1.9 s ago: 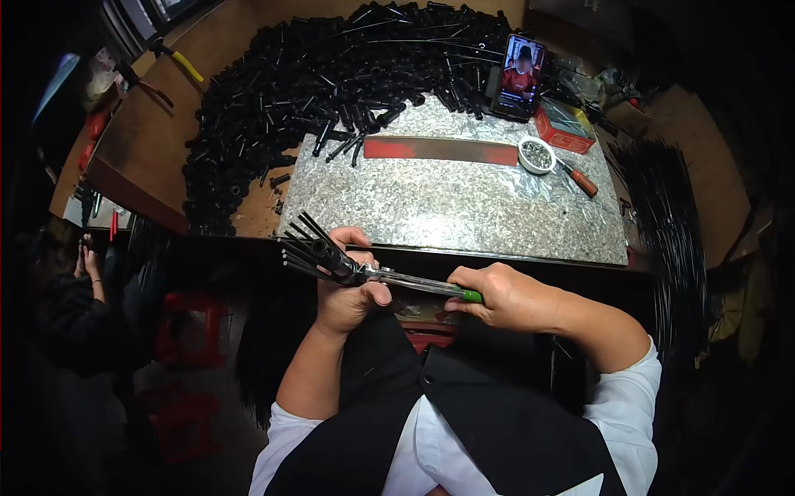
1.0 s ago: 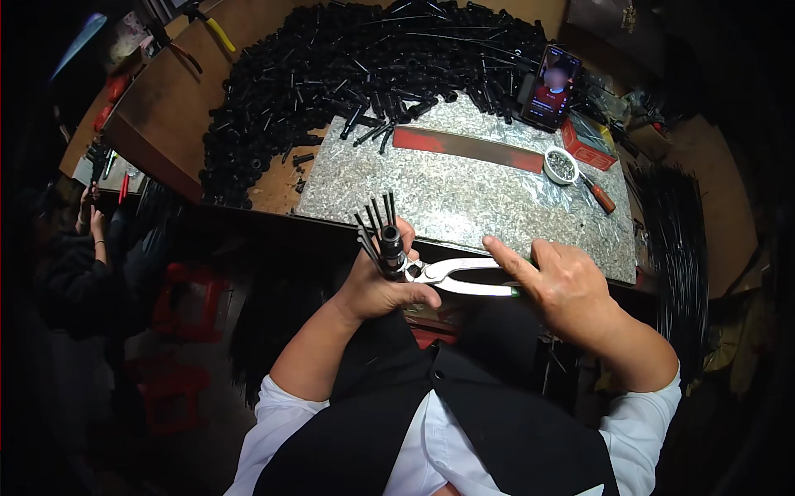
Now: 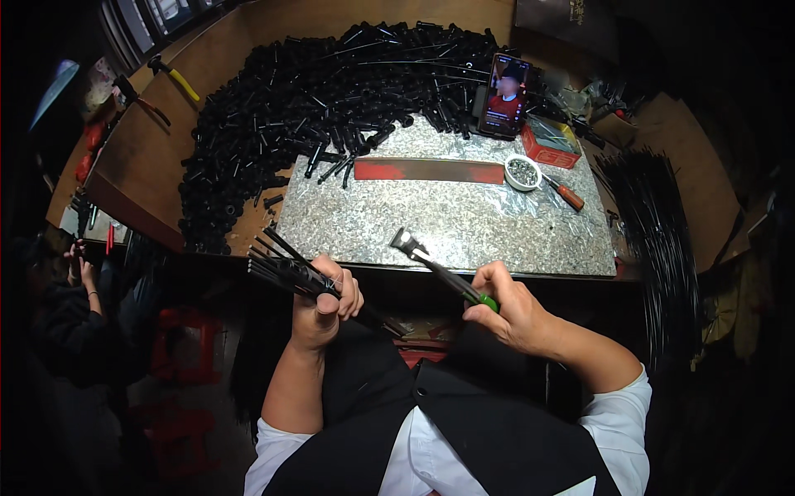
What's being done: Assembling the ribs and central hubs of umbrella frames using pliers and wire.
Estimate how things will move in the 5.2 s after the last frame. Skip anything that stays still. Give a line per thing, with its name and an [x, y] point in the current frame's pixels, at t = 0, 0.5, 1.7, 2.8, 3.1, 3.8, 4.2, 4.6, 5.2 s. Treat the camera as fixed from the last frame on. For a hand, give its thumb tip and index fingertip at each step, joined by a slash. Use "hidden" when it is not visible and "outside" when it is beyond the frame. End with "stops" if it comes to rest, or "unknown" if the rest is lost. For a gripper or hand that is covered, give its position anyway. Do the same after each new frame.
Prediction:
green-handled pliers: [452, 279] [489, 246] [460, 267] [457, 277] [459, 277] [460, 278] [459, 278] [455, 283] [465, 350]
bundle of black umbrella ribs with runner: [308, 280] [307, 285] [346, 274] [354, 272] [355, 271] [363, 270] [360, 269] [356, 268] [375, 313]
left hand: [324, 308]/[338, 286] [352, 323]/[341, 293] [402, 318]/[371, 297] [407, 311]/[382, 293] [409, 310]/[383, 293] [417, 311]/[380, 293] [414, 306]/[382, 293] [409, 307]/[379, 291] [411, 352]/[415, 308]
right hand: [465, 314]/[477, 284] [491, 289]/[521, 285] [492, 264]/[501, 244] [490, 271]/[509, 265] [490, 272]/[512, 269] [493, 270]/[512, 267] [494, 270]/[515, 272] [495, 278]/[517, 282] [494, 394]/[477, 373]

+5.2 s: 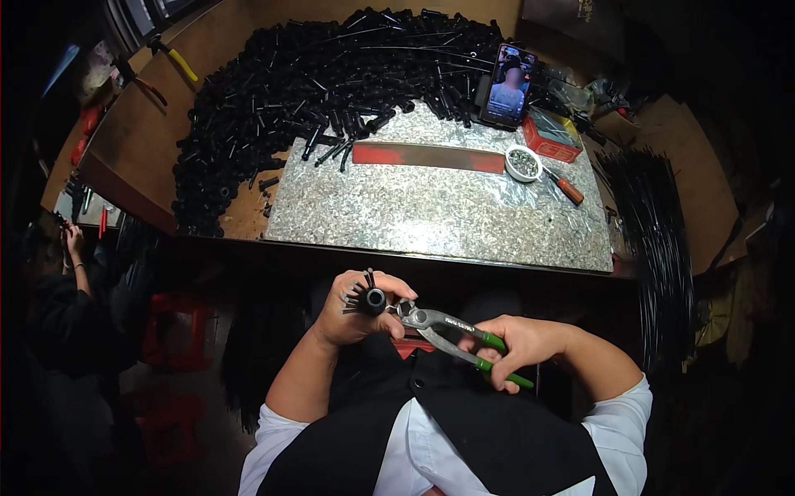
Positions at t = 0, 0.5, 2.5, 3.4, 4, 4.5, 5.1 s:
green-handled pliers: [460, 340] [450, 330] [448, 297] [502, 254] [504, 150] [498, 150] [486, 138]
bundle of black umbrella ribs with runner: [369, 299] [351, 287] [377, 278] [360, 259] [339, 280] [340, 277] [346, 272]
left hand: [405, 340]/[410, 296] [382, 343]/[396, 289] [407, 340]/[414, 280] [408, 300]/[395, 249] [394, 320]/[386, 258] [395, 313]/[382, 256] [400, 307]/[386, 249]
right hand: [489, 385]/[472, 364] [480, 348]/[484, 356] [476, 318]/[450, 271] [501, 264]/[500, 241] [526, 164]/[529, 161] [519, 166]/[521, 162] [508, 161]/[513, 163]

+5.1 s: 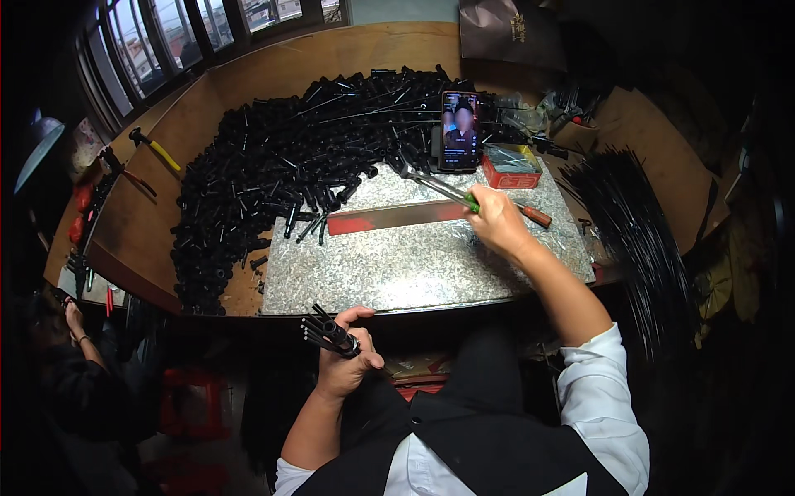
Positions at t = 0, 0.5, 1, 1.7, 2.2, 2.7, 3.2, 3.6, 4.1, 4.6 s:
green-handled pliers: [445, 188] [414, 271] [416, 294] [413, 292] [399, 308] [383, 316] [378, 318] [382, 318] [358, 318] [390, 340]
bundle of black umbrella ribs with runner: [335, 336] [347, 334] [358, 330] [344, 343] [339, 340] [338, 342] [337, 343] [330, 343] [327, 343] [309, 341]
left hand: [387, 360]/[368, 311] [400, 359]/[372, 298] [401, 362]/[378, 308] [399, 364]/[376, 310] [384, 369]/[365, 311] [376, 373]/[362, 306] [369, 373]/[362, 307] [357, 371]/[358, 310] [364, 378]/[360, 309] [332, 376]/[356, 313]
right hand: [469, 205]/[474, 206] [390, 315]/[383, 318] [383, 332]/[380, 334] [386, 313]/[388, 306] [377, 336]/[378, 333] [371, 349]/[357, 333] [374, 348]/[355, 332] [368, 351]/[353, 336] [356, 356]/[359, 349] [417, 357]/[384, 319]

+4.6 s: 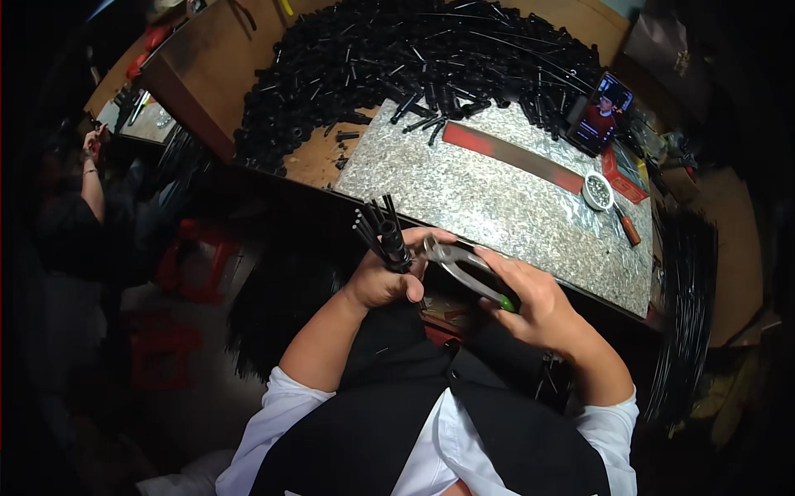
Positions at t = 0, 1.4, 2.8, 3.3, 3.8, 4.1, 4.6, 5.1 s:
green-handled pliers: [475, 275] [489, 284] [481, 290] [529, 227] [555, 236] stops
bundle of black umbrella ribs with runner: [388, 239] [411, 246] [391, 248] [359, 219] [392, 238] [473, 290] [492, 295] [500, 294]
left hand: [408, 291]/[446, 231] [449, 308]/[460, 256] [452, 299]/[448, 253] [367, 239]/[387, 225] [297, 183]/[336, 204] [313, 193]/[362, 220] [479, 285]/[475, 256] [549, 240]/[556, 194]
right hand: [490, 306]/[482, 252] [515, 291]/[498, 254] [510, 315]/[489, 266] [522, 262]/[536, 218] [436, 349]/[433, 318] [500, 346]/[520, 278] [467, 319]/[480, 312] [452, 333]/[465, 328]

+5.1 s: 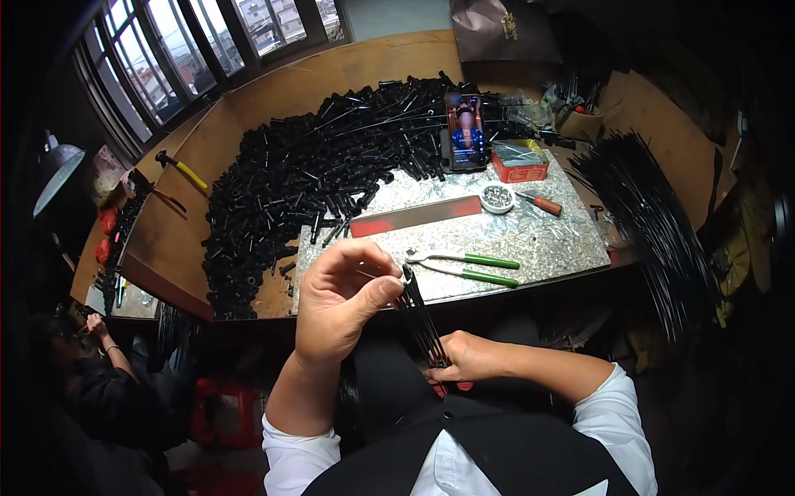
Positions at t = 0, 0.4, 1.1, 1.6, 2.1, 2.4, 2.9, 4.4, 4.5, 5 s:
bundle of black umbrella ribs with runner: [429, 332] [431, 316] [418, 288] [419, 287] [421, 280] [445, 265] [447, 267] [425, 274] stops
left hand: [395, 284]/[383, 253] [415, 285]/[411, 280] [401, 268]/[399, 267] [408, 257]/[412, 253] [392, 252]/[400, 231] [289, 276]/[289, 269] [254, 283]/[253, 283] [375, 239]/[379, 214] [379, 240]/[383, 214] [395, 254]/[396, 224]
right hand: [429, 379]/[443, 370] [440, 319]/[422, 312] [416, 296]/[442, 295] [417, 287]/[433, 285] [424, 272]/[434, 267] [441, 254]/[440, 249] [443, 250]/[445, 251] [418, 263]/[429, 264] [419, 263]/[419, 259] [412, 268]/[421, 268]

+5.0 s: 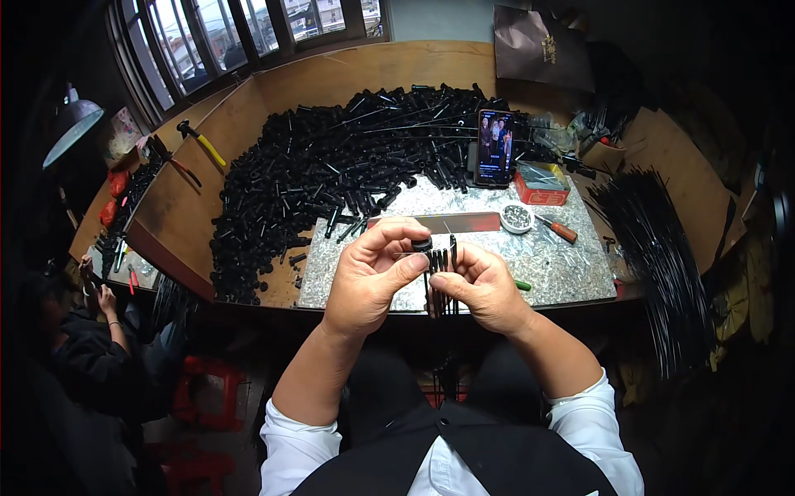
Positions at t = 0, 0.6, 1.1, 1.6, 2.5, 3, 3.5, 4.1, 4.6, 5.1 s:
green-handled pliers: [520, 284] [520, 284] [520, 284] [520, 284] [520, 284] [520, 284] [520, 284] [470, 276] [481, 256] [472, 284]
bundle of black umbrella ribs with runner: [441, 285] [438, 289] [435, 299] [432, 323] [418, 309] [397, 302] [384, 302] [382, 315] [378, 318] [389, 326]
black plastic hub: [421, 244] [432, 253] [431, 256] [432, 290] [408, 274] [395, 282] [381, 289] [380, 304] [377, 308] [387, 316]
left hand: [421, 261]/[426, 232] [421, 264]/[430, 246] [418, 268]/[433, 241] [419, 303]/[440, 274] [413, 293]/[413, 269] [427, 291]/[405, 270] [396, 286]/[383, 266] [402, 297]/[396, 301] [397, 305]/[384, 308] [426, 341]/[395, 286]
right hand: [434, 277]/[441, 278] [436, 281]/[432, 284] [443, 284]/[421, 285] [434, 308]/[426, 315] [417, 299]/[425, 304] [408, 303]/[418, 293] [407, 316]/[418, 307] [481, 294]/[497, 283] [487, 288]/[499, 288] [493, 279]/[497, 258]

